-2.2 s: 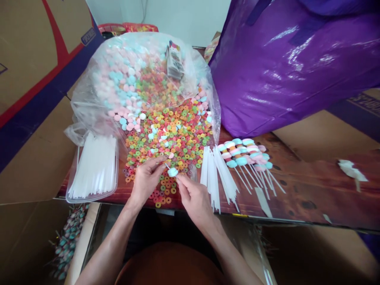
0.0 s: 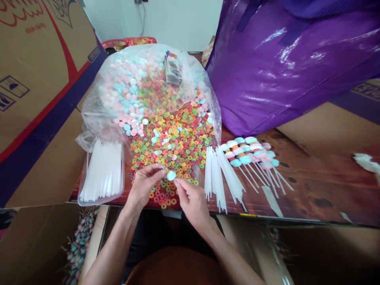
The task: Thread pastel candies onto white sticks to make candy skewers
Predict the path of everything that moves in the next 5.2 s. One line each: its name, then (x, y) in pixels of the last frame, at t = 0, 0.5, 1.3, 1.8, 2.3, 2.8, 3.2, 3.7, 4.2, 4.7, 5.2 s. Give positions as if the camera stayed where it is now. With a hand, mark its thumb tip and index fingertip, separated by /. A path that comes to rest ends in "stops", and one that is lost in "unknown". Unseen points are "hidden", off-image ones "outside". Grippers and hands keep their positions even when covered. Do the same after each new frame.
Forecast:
white stick with pastel candies: (172, 176) (186, 169) (184, 172) (184, 171) (183, 170) (182, 171) (182, 171) (182, 171) (169, 174) (167, 174) (175, 173)
white round candy: hidden hidden hidden hidden hidden hidden (156, 159) (156, 161) (157, 160) (162, 163) (172, 168)
left hand: (166, 170)/(164, 166) (176, 159)/(179, 158) (174, 157)/(177, 158) (154, 151)/(157, 152) (152, 157)/(157, 157) (156, 163)/(160, 163) (155, 155)/(153, 158) (156, 161)/(160, 156) (159, 159)/(158, 155) (161, 164)/(163, 159) (170, 170)/(175, 164)
right hand: (178, 182)/(172, 185) (189, 177)/(185, 184) (188, 178)/(185, 185) (187, 179)/(184, 186) (186, 178)/(184, 185) (186, 178)/(183, 184) (185, 177)/(182, 184) (186, 178)/(181, 182) (176, 182)/(170, 182) (174, 181)/(171, 188) (178, 178)/(175, 185)

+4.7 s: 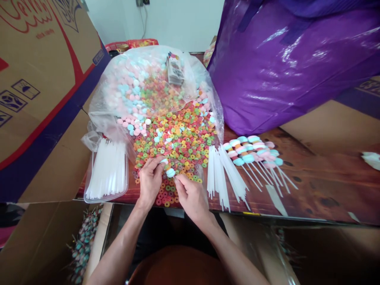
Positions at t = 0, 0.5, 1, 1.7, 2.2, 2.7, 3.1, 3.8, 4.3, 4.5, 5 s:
white stick with pastel candies: (170, 173) (177, 172) (185, 171) (179, 172) (177, 173) (180, 176) (177, 177) stops
white round candy: (164, 162) (174, 167) (180, 163) (173, 165) (172, 166) (174, 169) (171, 170) (165, 172) (168, 171) stops
left hand: (164, 163)/(166, 158) (173, 169)/(178, 163) (165, 155)/(170, 151) (161, 154)/(162, 156) (102, 146)/(101, 143) (112, 152)/(111, 150) (151, 171)/(156, 168) (155, 170)/(152, 167) (98, 136)/(99, 132) (104, 147)/(106, 146) (145, 184)/(150, 183)
right hand: (177, 179)/(174, 187) (181, 176)/(178, 183) (189, 175)/(188, 185) (183, 177)/(182, 185) (182, 180)/(182, 186) (184, 182)/(184, 190) (181, 183)/(180, 191) stops

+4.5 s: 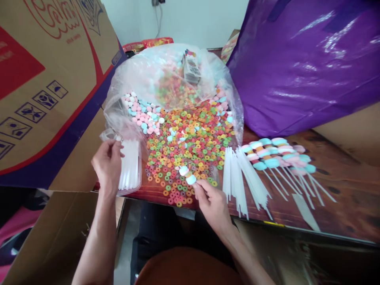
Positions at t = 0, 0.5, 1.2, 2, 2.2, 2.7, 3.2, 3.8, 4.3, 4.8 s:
white stick with pastel candies: (190, 178) (188, 179) (184, 183) (189, 182) (198, 170) (197, 172) stops
white round candy: (184, 170) (182, 171) (177, 174) (185, 178) (195, 163) (192, 165) (191, 165) stops
left hand: (121, 143)/(123, 143) (158, 182)/(163, 182) (169, 168)/(166, 165) (191, 173)/(185, 174) (179, 145)/(183, 147) (167, 140)/(170, 140) (169, 143)/(171, 141) (169, 140)/(172, 135) (166, 144)/(169, 140) (166, 144)/(170, 140)
right hand: (195, 184)/(194, 192) (194, 185)/(193, 193) (193, 189)/(188, 194) (195, 184)/(196, 197) (203, 177)/(202, 189) (202, 178)/(201, 189) (201, 178)/(199, 188) stops

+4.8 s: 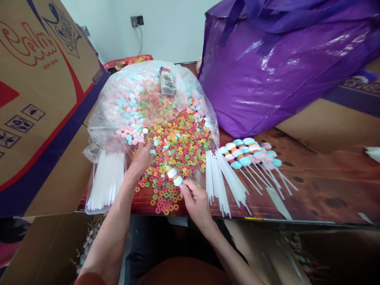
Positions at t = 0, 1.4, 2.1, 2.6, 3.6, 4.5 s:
white stick with pastel candies: (177, 179) (169, 185) (167, 182) (248, 158) (238, 153) (238, 153)
white round candy: (172, 173) (165, 179) (165, 177) hidden hidden hidden
pale blue round candy: (152, 151) (159, 171) (162, 172) hidden hidden hidden
left hand: (151, 154)/(154, 149) (159, 173)/(159, 168) (162, 173)/(161, 168) (160, 161)/(159, 157) (152, 146)/(155, 147) (153, 140)/(156, 136)
right hand: (181, 184)/(180, 192) (176, 189)/(176, 200) (175, 186)/(174, 196) (255, 162)/(248, 164) (223, 175)/(221, 172) (195, 184)/(188, 181)

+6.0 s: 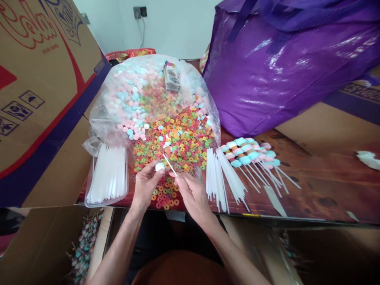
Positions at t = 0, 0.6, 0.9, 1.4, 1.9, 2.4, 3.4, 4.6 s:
white plastic stick: (170, 165) (163, 178) (163, 180) (166, 185) (184, 174) (180, 176) (178, 177) (179, 172)
white round candy: (160, 167) (152, 165) (153, 168) (161, 175) (181, 169) (177, 172) (176, 172) (180, 173)
left hand: (164, 169)/(161, 161) (152, 166)/(152, 162) (153, 169)/(153, 164) (159, 176)/(163, 170) (166, 168)/(170, 163) (166, 166)/(169, 164) (164, 163)/(165, 160) (165, 149)/(168, 146)
right hand: (177, 177)/(168, 177) (175, 189)/(166, 186) (171, 188)/(162, 187) (168, 187)/(161, 188) (188, 181)/(182, 179) (185, 184)/(178, 182) (184, 184)/(177, 184) (184, 180)/(180, 185)

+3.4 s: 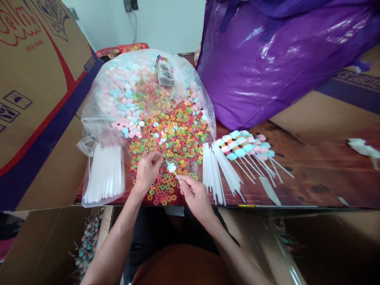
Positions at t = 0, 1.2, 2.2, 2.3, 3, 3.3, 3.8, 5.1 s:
white round candy: (172, 168) (176, 169) (174, 170) (175, 170) (173, 171) (172, 173) (168, 176) (175, 173)
light blue round candy: hidden hidden (152, 154) (155, 156) (160, 158) (159, 159) (158, 162) (169, 165)
left hand: (160, 160)/(161, 157) (160, 145)/(163, 142) (152, 157)/(154, 157) (152, 159)/(155, 160) (157, 162)/(159, 159) (158, 162)/(157, 157) (157, 165)/(160, 158) (157, 159)/(161, 159)
right hand: (180, 180)/(174, 180) (180, 175)/(177, 181) (179, 177)/(176, 182) (179, 177)/(176, 182) (178, 178)/(175, 182) (176, 179)/(173, 182) (174, 179)/(170, 186) (178, 178)/(175, 184)

